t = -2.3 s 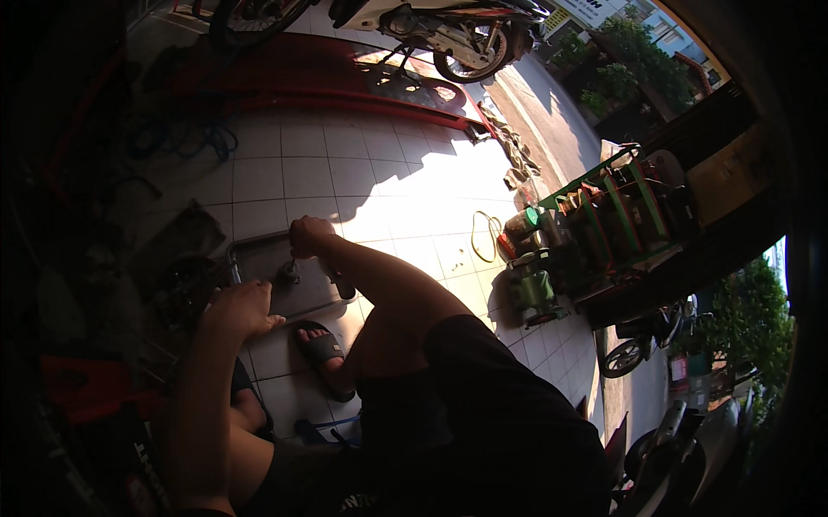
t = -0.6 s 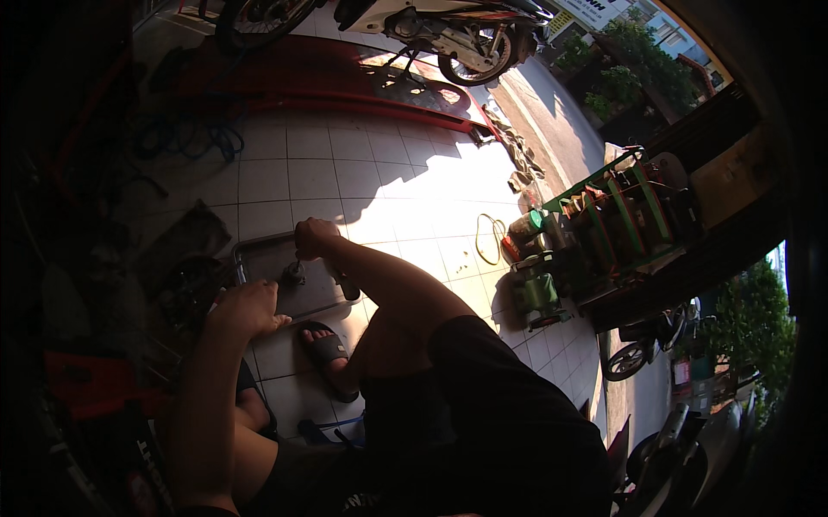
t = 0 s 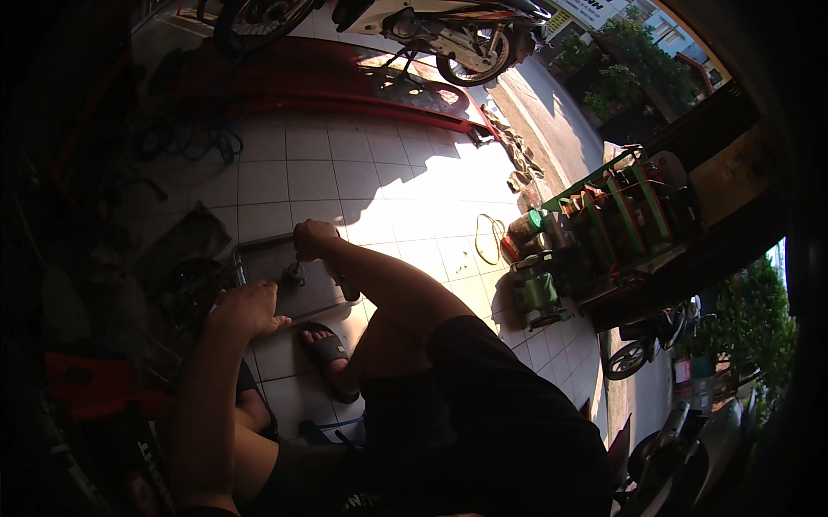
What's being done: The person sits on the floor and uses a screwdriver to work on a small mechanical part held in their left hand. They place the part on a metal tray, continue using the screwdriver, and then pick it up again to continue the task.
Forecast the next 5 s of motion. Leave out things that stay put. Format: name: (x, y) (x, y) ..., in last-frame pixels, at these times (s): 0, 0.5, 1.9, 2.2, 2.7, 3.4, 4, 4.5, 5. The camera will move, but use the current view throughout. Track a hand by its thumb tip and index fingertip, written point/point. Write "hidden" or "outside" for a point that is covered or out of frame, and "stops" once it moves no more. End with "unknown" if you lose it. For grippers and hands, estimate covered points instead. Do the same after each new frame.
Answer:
long-shaft screwdriver tool: (300, 255) (299, 255) (298, 255) (298, 256) (299, 255) (298, 255) (309, 207) (340, 173) (362, 125)
left hand: (286, 324)/(266, 294) (287, 322)/(267, 294) (287, 324)/(266, 292) (288, 324)/(268, 290) (287, 322)/(268, 294) (287, 321)/(269, 292) (283, 320)/(263, 288) (276, 327)/(258, 291) (252, 382)/(240, 362)
right hand: (304, 254)/(304, 248) (304, 254)/(305, 247) (304, 255)/(304, 246) (304, 256)/(304, 247) (303, 254)/(302, 249) (305, 256)/(302, 249) (311, 204)/(311, 201) (334, 158)/(339, 152) (351, 120)/(358, 122)

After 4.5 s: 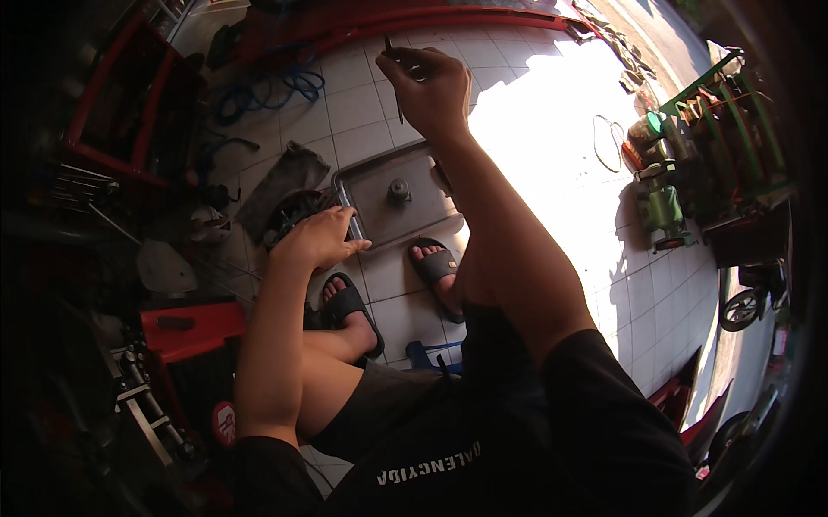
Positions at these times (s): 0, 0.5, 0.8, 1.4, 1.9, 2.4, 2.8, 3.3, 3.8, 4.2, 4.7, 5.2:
dark cylindrical metal motor: (399, 193) (399, 193) (399, 193) (400, 193) (392, 190) (326, 182) (228, 162) (250, 153) (222, 140) (251, 140) (284, 136) (314, 137)
long-shaft screwdriver tool: (396, 71) (407, 18) (402, 47) (395, 96) (390, 134) (369, 78) (377, 52) (424, 18) (323, 102) (343, 84) (365, 77) (380, 67)
left hand: (365, 245)/(347, 211) (350, 304)/(341, 285) (357, 284)/(345, 266) (408, 203)/(374, 194) (401, 194)/(380, 194) (306, 173)/(315, 175) (207, 175)/(230, 152) (238, 150)/(254, 130) (222, 152)/(236, 135) (253, 147)/(263, 129) (283, 144)/(293, 127) (291, 146)/(334, 133)
right hand: (382, 56)/(390, 51) (390, 16)/(402, 16) (334, 25)/(338, 21) (305, 121)/(306, 125) (327, 121)/(332, 122) (353, 62)/(360, 61) (393, 31)/(387, 40) (401, 67)/(398, 46) (326, 138)/(324, 135) (314, 122)/(327, 109) (318, 111)/(343, 107) (339, 104)/(362, 96)

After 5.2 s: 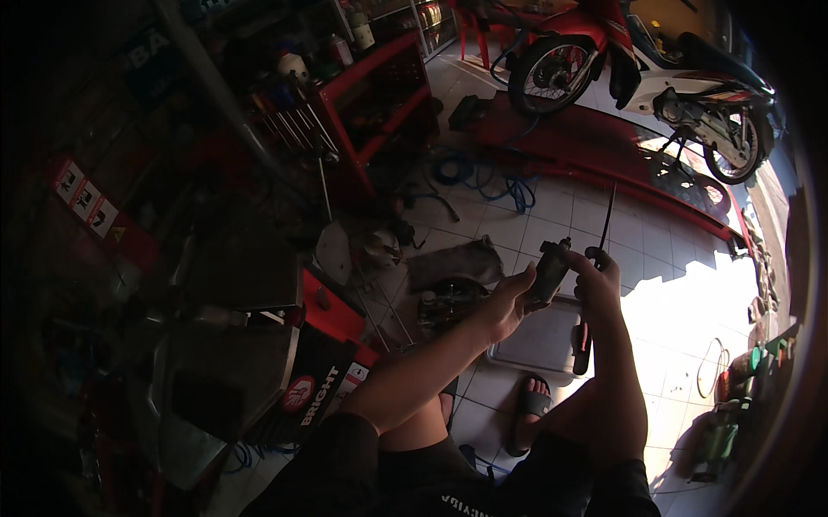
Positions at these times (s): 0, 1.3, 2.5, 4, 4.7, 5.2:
dark cylindrical metal motor: (549, 273) (472, 245) (479, 248) (474, 252) (495, 257) (494, 254)
long-shaft screwdriver tool: (602, 246) (514, 292) (513, 296) (520, 286) (520, 316) (519, 310)
left hand: (527, 265)/(549, 270) (444, 212)/(480, 225) (445, 216)/(486, 227) (445, 225)/(471, 233) (473, 220)/(491, 237) (476, 217)/(492, 235)
right hand: (567, 257)/(579, 255) (520, 298)/(521, 315) (518, 299)/(517, 321) (523, 290)/(524, 292) (511, 296)/(505, 301) (512, 294)/(503, 299)

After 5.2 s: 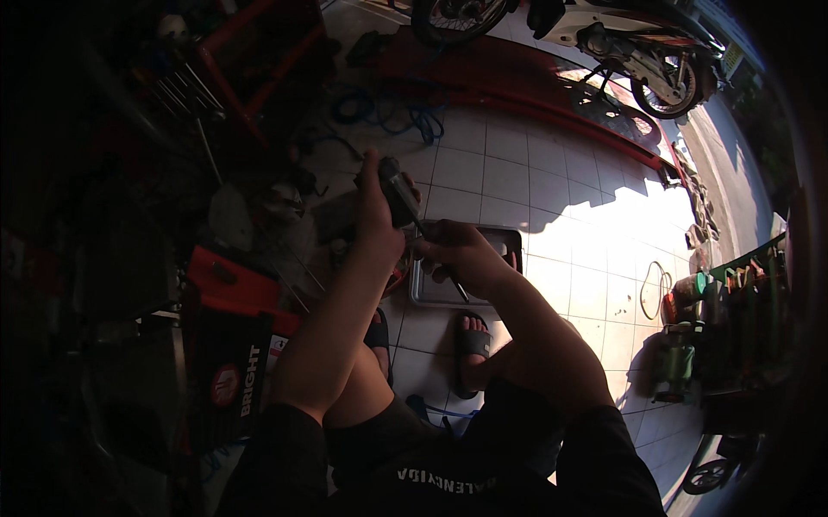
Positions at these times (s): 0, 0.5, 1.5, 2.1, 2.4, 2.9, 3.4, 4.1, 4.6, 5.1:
dark cylindrical metal motor: (397, 190) (397, 194) (412, 196) (414, 198) (416, 196) (412, 194) (413, 194) (422, 196) (421, 195) (415, 201)
long-shaft screwdriver tool: (436, 251) (435, 254) (444, 255) (446, 254) (443, 254) (442, 246) (445, 252) (448, 256) (456, 251) (444, 247)
left hand: (370, 150)/(393, 169) (371, 153)/(393, 171) (389, 154)/(407, 176) (388, 155)/(407, 176) (393, 155)/(411, 177) (387, 153)/(407, 177) (388, 152)/(408, 174) (401, 152)/(417, 176) (400, 151)/(414, 175) (375, 163)/(398, 161)
right hand: (424, 234)/(416, 240) (419, 238)/(413, 240) (426, 232)/(422, 239) (433, 227)/(424, 238) (428, 239)/(426, 241) (431, 224)/(425, 231) (432, 234)/(430, 239) (435, 236)/(429, 238) (440, 242)/(435, 242) (412, 242)/(415, 225)

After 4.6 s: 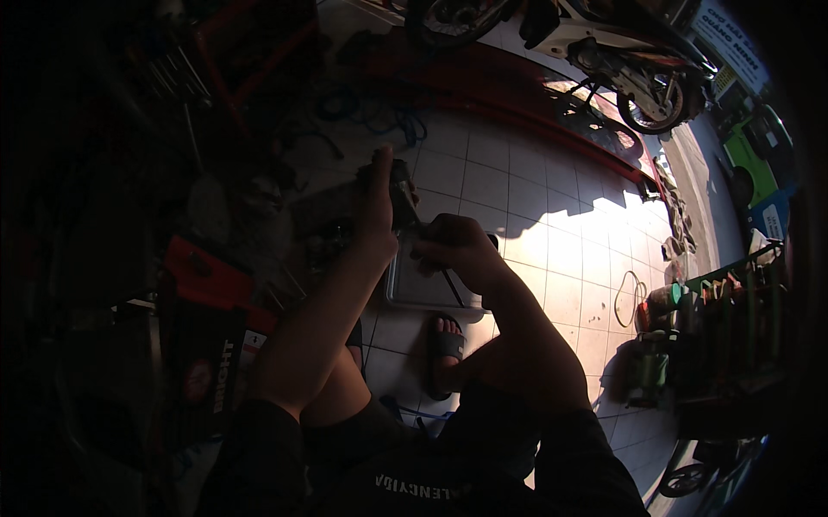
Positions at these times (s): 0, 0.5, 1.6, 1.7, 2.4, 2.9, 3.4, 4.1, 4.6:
dark cylindrical metal motor: (402, 194) (396, 199) (390, 198) (400, 201) (403, 198) (395, 198) (383, 187) (394, 188) (398, 189)
long-shaft screwdriver tool: (435, 251) (423, 247) (421, 253) (432, 259) (439, 253) (436, 252) (463, 206) (454, 207) (434, 224)
left hand: (385, 149)/(396, 174) (360, 159)/(382, 159) (361, 151)/(380, 162) (363, 152)/(382, 165) (384, 150)/(403, 178) (372, 155)/(396, 174) (360, 149)/(389, 159) (370, 146)/(406, 162) (368, 143)/(419, 148)
right hand: (420, 241)/(414, 241) (392, 240)/(395, 223) (399, 235)/(402, 233) (401, 235)/(404, 234) (422, 225)/(415, 242) (421, 227)/(417, 244) (459, 204)/(458, 215) (452, 206)/(452, 219) (404, 232)/(433, 201)

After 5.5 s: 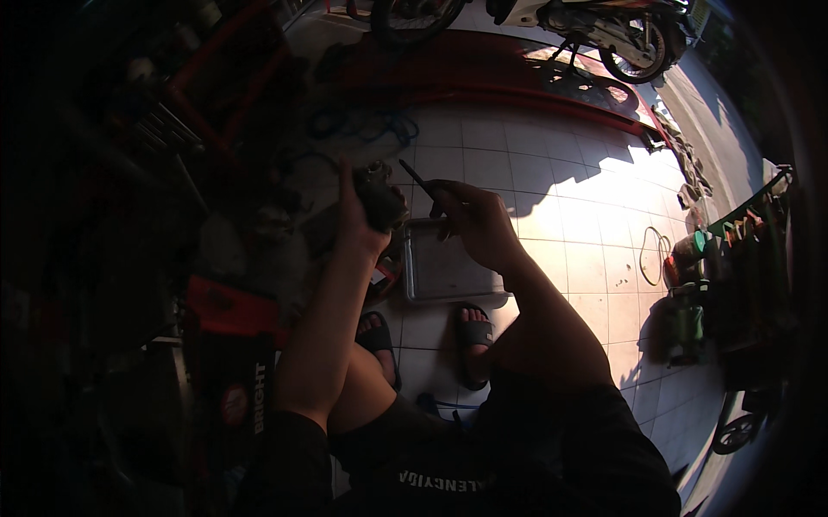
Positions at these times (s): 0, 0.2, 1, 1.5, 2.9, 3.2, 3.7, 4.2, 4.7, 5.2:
long-shaft screwdriver tool: (433, 196) (455, 200) (418, 253) (407, 233) (396, 262) (395, 265) (400, 261) (402, 259) stops
left hand: (338, 158)/(381, 169) (331, 156)/(366, 160) (332, 156)/(357, 170) (321, 162)/(346, 161) (325, 154)/(371, 166) (328, 153)/(375, 167) (326, 152)/(380, 165) (337, 150)/(386, 169) (342, 150)/(387, 172) (348, 150)/(393, 172)
right hand: (439, 199)/(429, 191) (441, 195)/(429, 202) (404, 249)/(395, 234) (413, 234)/(402, 238) (391, 273)/(384, 261) (394, 270)/(385, 260) (393, 263)/(385, 256) (395, 262)/(390, 256) stops

